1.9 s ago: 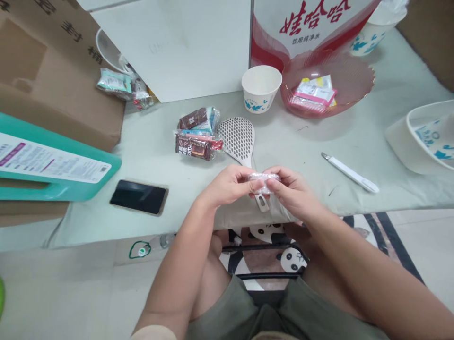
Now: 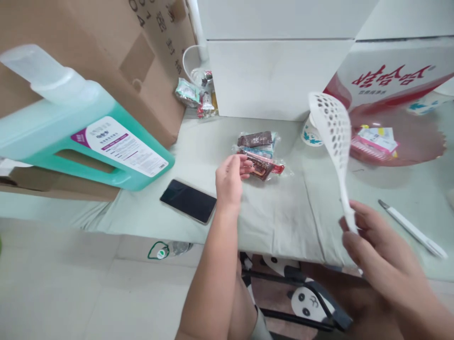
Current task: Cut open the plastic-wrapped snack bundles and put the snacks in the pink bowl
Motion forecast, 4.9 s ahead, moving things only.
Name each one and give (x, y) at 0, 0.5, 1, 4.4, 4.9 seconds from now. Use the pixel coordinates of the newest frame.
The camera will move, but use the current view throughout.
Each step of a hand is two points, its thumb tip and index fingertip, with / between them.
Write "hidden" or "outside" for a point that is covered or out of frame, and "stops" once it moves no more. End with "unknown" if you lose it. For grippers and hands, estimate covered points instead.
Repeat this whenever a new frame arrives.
white slotted spoon: (336, 151) (196, 105) (192, 101) hidden (210, 128)
mint green wrapped snack bundle: (188, 93) hidden hidden hidden (213, 164)
red and white wrapped snack bundle: (206, 100) hidden hidden hidden (212, 144)
left hand: (239, 153)/(247, 159) (200, 157)/(208, 154) (201, 156)/(211, 153) (193, 160)/(200, 157) (193, 161)/(193, 165)
right hand: (343, 228)/(336, 204) (223, 151)/(212, 140) (213, 133)/(209, 129) unknown

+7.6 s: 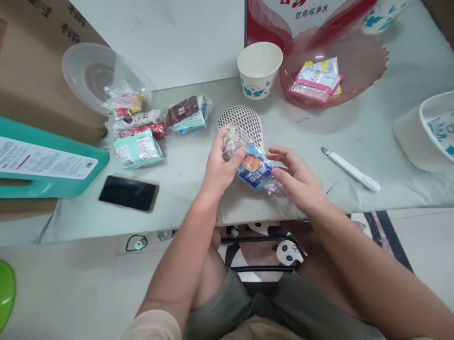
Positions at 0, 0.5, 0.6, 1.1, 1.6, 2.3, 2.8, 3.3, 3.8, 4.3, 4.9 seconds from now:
white utility knife: (351, 170) (351, 170) (351, 170) (351, 170) (351, 170) (334, 159) (277, 171) (266, 175) (258, 174) (272, 170) (279, 161)
snack bundle with blue and brown packets: (251, 165) (247, 163) (245, 161) (246, 163) (263, 153) (249, 144) (250, 147) (252, 145) (242, 147) (235, 145) (251, 145)
left hand: (249, 145)/(233, 125) (235, 139)/(238, 130) (233, 137)/(237, 129) (242, 146)/(246, 135) (284, 175)/(254, 129) (263, 145)/(242, 128) (254, 155)/(243, 136) (251, 158)/(246, 138) (241, 150)/(231, 133) (227, 141)/(217, 126) (266, 161)/(246, 132)
right hand: (269, 171)/(267, 154) (262, 180)/(259, 168) (263, 180)/(258, 170) (253, 187)/(258, 185) (262, 175)/(274, 152) (328, 162)/(329, 161) (272, 165)/(264, 169) (256, 165)/(254, 170) (250, 177)/(249, 180) (252, 180)/(257, 165) (266, 164)/(272, 149)

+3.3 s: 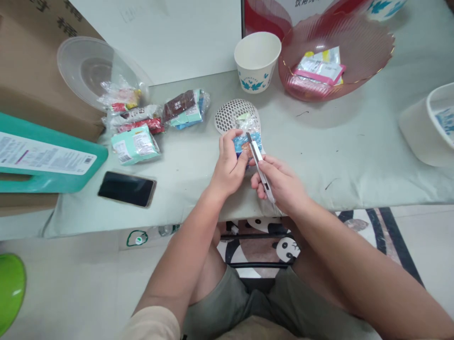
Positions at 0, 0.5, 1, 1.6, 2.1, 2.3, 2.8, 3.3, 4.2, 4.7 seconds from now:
white utility knife: (262, 170) (253, 170) (267, 166) (274, 157) (268, 158) (267, 161) (259, 177) (247, 168) (268, 175) (311, 145)
snack bundle with blue and brown packets: (248, 140) (238, 142) (231, 141) (246, 141) (251, 146) (251, 145) (232, 136) (219, 135) (202, 132) (237, 146)
left hand: (246, 153)/(242, 133) (236, 145)/(226, 128) (223, 136)/(213, 120) (262, 156)/(241, 126) (261, 160)/(249, 135) (260, 161)/(251, 135) (241, 146)/(223, 125) (229, 136)/(205, 124) (195, 127)/(189, 118) (234, 132)/(226, 125)
right hand: (251, 160)/(249, 166) (245, 172)/(245, 176) (247, 175)/(253, 161) (261, 159)/(268, 144) (264, 153)/(269, 149) (262, 153)/(268, 153) (254, 166)/(255, 165) (248, 173)/(246, 172) (267, 171)/(261, 162) (304, 146)/(307, 141)

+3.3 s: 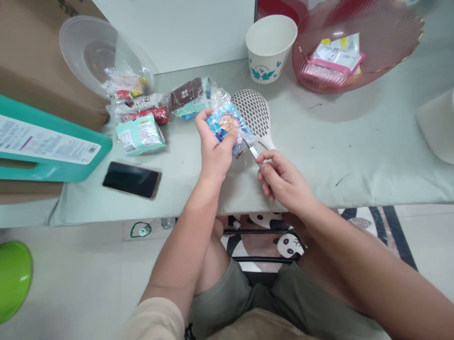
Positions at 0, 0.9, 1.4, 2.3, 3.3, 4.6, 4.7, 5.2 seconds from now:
white utility knife: (258, 160) (280, 167) (325, 138) (332, 144) stops
snack bundle with blue and brown packets: (228, 125) (210, 121) (247, 137) (249, 144) (250, 173) (242, 146) stops
left hand: (238, 126)/(213, 113) (203, 116)/(198, 105) (246, 121)/(237, 114) (256, 132)/(242, 117) (258, 177)/(262, 151) (240, 139)/(225, 131) stops
right hand: (257, 165)/(255, 165) (278, 163)/(271, 154) (316, 140)/(320, 134) (276, 171)/(271, 173) (283, 150)/(290, 148) (248, 171)/(253, 165) (253, 169)/(254, 167) (260, 163)/(259, 167)

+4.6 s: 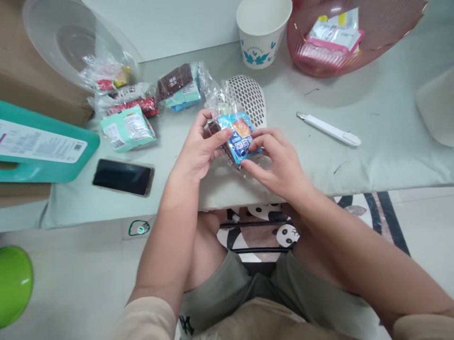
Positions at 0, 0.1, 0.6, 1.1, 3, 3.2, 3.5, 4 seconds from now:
snack bundle with blue and brown packets: (236, 135) (235, 135) (237, 134) (220, 129) (236, 150) (245, 150) (252, 149) (248, 164)
clear plastic wrap sheet: hidden hidden hidden (269, 155) (226, 165) (217, 152) (203, 141) (202, 148)
left hand: (234, 127)/(218, 121) (231, 126)/(216, 120) (233, 125)/(216, 122) (209, 116)/(204, 115) (210, 123)/(213, 92) (192, 118)/(195, 86) (166, 113)/(171, 82) (146, 111)/(145, 68)
right hand: (243, 162)/(249, 156) (248, 159)/(249, 158) (256, 153)/(255, 157) (287, 133)/(288, 139) (235, 152)/(240, 135) (236, 148)/(239, 135) (242, 149)/(243, 143) (246, 163)/(237, 160)

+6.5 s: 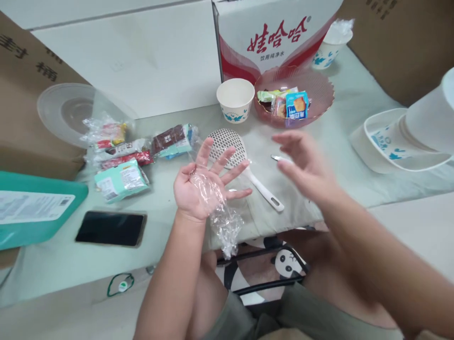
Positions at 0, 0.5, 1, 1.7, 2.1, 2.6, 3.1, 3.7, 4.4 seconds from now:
clear plastic wrap sheet: (220, 212) (238, 221) (252, 185) (249, 181) (236, 183) (238, 193) (242, 191) (248, 181) (241, 164)
left hand: (197, 160)/(210, 139) (190, 173)/(214, 171) (227, 177)/(229, 180) (195, 182)/(202, 175) (172, 176)/(175, 176) (185, 163)/(192, 172) (186, 162)/(194, 171) (209, 174)/(209, 175) (183, 152)/(197, 170)
right hand: (277, 154)/(276, 135) (262, 189)/(262, 197) (292, 160)/(286, 170) (294, 161)/(290, 169) (287, 170)/(280, 175) (282, 164)/(279, 155) (282, 174)/(286, 157) (282, 157)/(289, 163) (275, 163)/(279, 162)

